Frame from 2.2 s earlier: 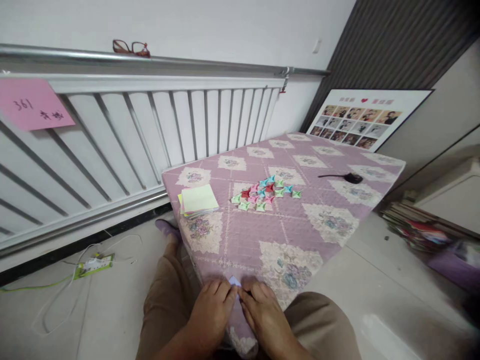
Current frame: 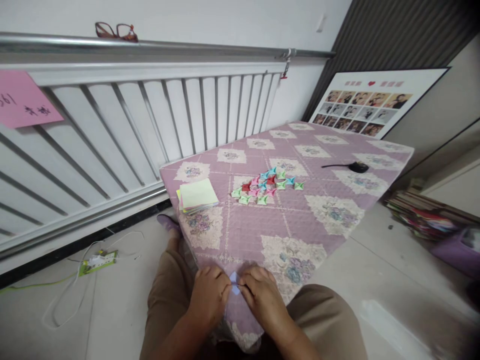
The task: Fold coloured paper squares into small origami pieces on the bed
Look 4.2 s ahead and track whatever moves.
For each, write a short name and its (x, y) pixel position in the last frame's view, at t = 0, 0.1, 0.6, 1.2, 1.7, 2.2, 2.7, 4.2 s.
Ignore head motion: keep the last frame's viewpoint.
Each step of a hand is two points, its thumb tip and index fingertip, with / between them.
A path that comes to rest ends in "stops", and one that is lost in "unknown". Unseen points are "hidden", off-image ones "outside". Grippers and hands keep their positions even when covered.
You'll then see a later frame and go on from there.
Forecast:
left hand: (228, 283)/(230, 288) (227, 282)/(229, 287) (229, 277)/(227, 282) (229, 276)/(226, 279) (227, 278)/(233, 282) (229, 285)/(233, 283) (231, 286)/(232, 281) (233, 274)/(235, 281)
right hand: (241, 284)/(241, 287) (241, 281)/(242, 285) (239, 277)/(243, 283) (240, 275)/(245, 281) (239, 288)/(233, 280) (237, 293)/(232, 279) (237, 294)/(232, 278) (244, 277)/(243, 282)

